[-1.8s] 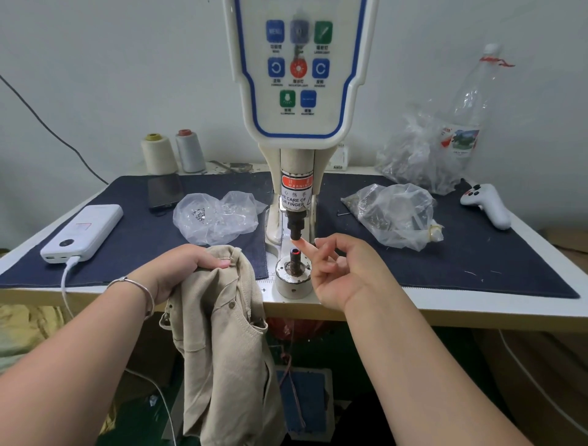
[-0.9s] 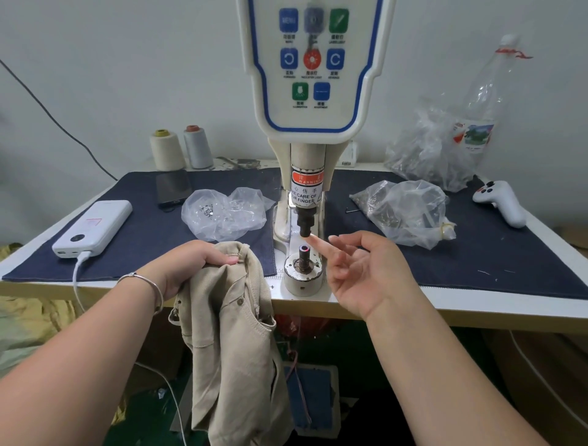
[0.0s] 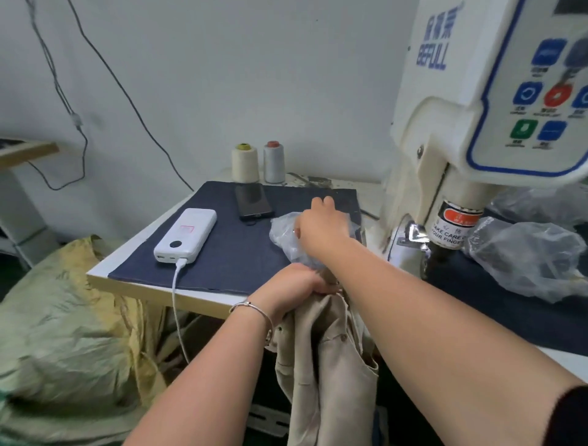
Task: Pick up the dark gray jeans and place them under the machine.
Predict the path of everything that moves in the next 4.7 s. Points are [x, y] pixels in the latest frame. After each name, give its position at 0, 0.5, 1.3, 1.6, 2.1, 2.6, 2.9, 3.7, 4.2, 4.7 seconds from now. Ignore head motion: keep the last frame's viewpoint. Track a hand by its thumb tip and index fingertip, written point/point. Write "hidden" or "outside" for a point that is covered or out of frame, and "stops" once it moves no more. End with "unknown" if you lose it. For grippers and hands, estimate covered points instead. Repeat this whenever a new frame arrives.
left hand: [335, 290]/[335, 283] [335, 289]/[333, 285] [335, 290]/[326, 290] [334, 291]/[330, 292] [332, 291]/[325, 293] [332, 291]/[330, 292] [327, 290]/[338, 284] [333, 293]/[335, 297] stops
right hand: [308, 229]/[304, 219] [305, 227]/[302, 221] [304, 224]/[303, 218] [305, 223]/[307, 218] [310, 225]/[309, 217] [311, 223]/[307, 216] [314, 216]/[311, 213] [473, 303]/[478, 312] [426, 283]/[431, 286] [420, 283]/[431, 284]

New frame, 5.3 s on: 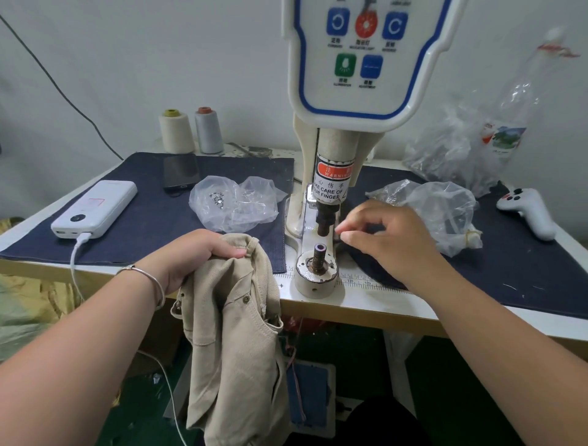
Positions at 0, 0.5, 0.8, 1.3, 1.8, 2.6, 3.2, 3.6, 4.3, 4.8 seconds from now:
beige shorts: [232, 338] [226, 373] [273, 412] [339, 380] [340, 320] [336, 321] [337, 325] stops
left hand: [246, 257]/[250, 262] [256, 288]/[248, 301] [299, 342]/[307, 355] [282, 322]/[290, 327] [300, 232]/[278, 252] [289, 242]/[260, 261] [291, 247]/[262, 269] [286, 250]/[263, 274] stops
right hand: [341, 234]/[337, 235] [307, 381]/[319, 301] outside/[284, 367] [376, 332]/[347, 308] [357, 230]/[349, 243] [345, 228]/[377, 257] [351, 234]/[382, 262] [350, 237]/[379, 264] [357, 235]/[383, 259] [356, 236]/[384, 260]

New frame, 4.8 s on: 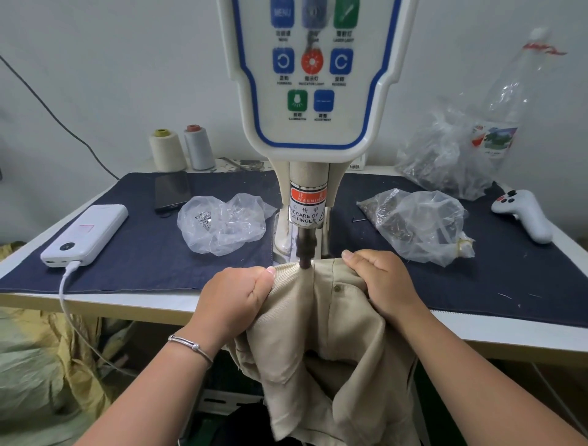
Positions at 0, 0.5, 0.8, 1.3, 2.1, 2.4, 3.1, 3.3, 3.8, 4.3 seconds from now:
beige shorts: [323, 349] [322, 351] [323, 342] [319, 351] outside outside outside [461, 355] [496, 445] [416, 390]
left hand: [271, 268]/[251, 293] [272, 266]/[253, 294] [276, 254]/[252, 284] [288, 256]/[293, 266] outside/[297, 417] unknown
right hand: [343, 251]/[372, 275] [343, 247]/[373, 275] [351, 233]/[377, 269] [352, 241]/[339, 272] outside/[481, 410] unknown

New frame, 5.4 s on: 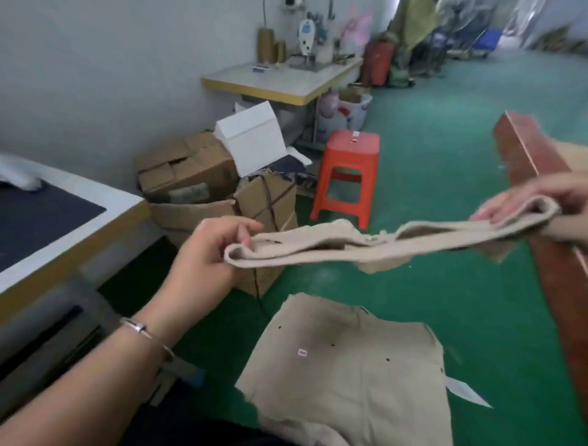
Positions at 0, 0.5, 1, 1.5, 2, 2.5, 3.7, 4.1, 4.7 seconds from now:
beige shorts: [386, 244] [337, 388] [351, 351] [337, 340] hidden hidden hidden hidden hidden
left hand: [252, 255]/[250, 260] [262, 369]/[263, 367] [272, 256]/[270, 247] [269, 375]/[278, 373] unknown

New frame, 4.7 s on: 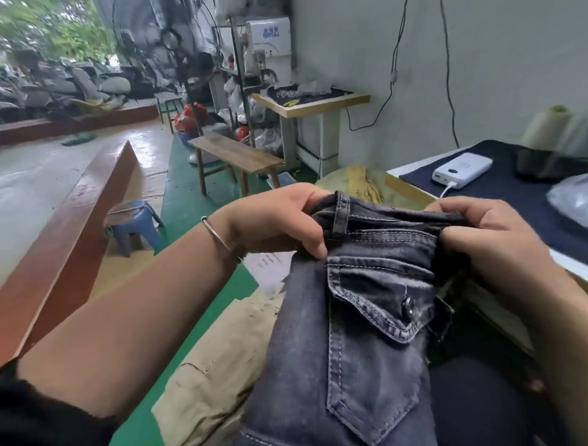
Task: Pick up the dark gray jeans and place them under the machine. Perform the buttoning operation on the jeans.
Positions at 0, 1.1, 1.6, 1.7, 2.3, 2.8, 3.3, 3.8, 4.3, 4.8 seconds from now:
dark gray jeans: [358, 326] outside outside [585, 294] outside outside [587, 300] [582, 304] stops
left hand: [322, 258]/[358, 245] outside outside/[572, 300] outside outside outside outside outside outside outside
right hand: [440, 247]/[426, 242] outside outside outside outside outside outside outside outside outside

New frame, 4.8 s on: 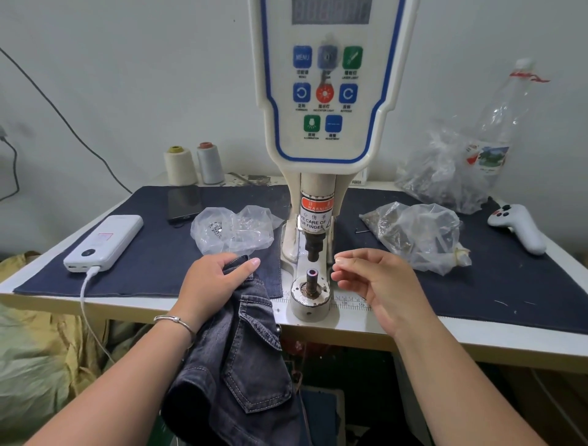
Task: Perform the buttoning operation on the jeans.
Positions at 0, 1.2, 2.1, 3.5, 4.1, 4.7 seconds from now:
dark gray jeans: [237, 359] [237, 360] [236, 358] [235, 345] [234, 355] [236, 354]
left hand: [258, 257]/[234, 282] [255, 259]/[232, 281] [255, 258]/[234, 281] [243, 264]/[245, 272] stops
right hand: [338, 262]/[334, 260] [317, 264]/[321, 256] [318, 269]/[318, 266] [226, 220]/[222, 218] [231, 222]/[230, 217] [231, 220]/[231, 213]

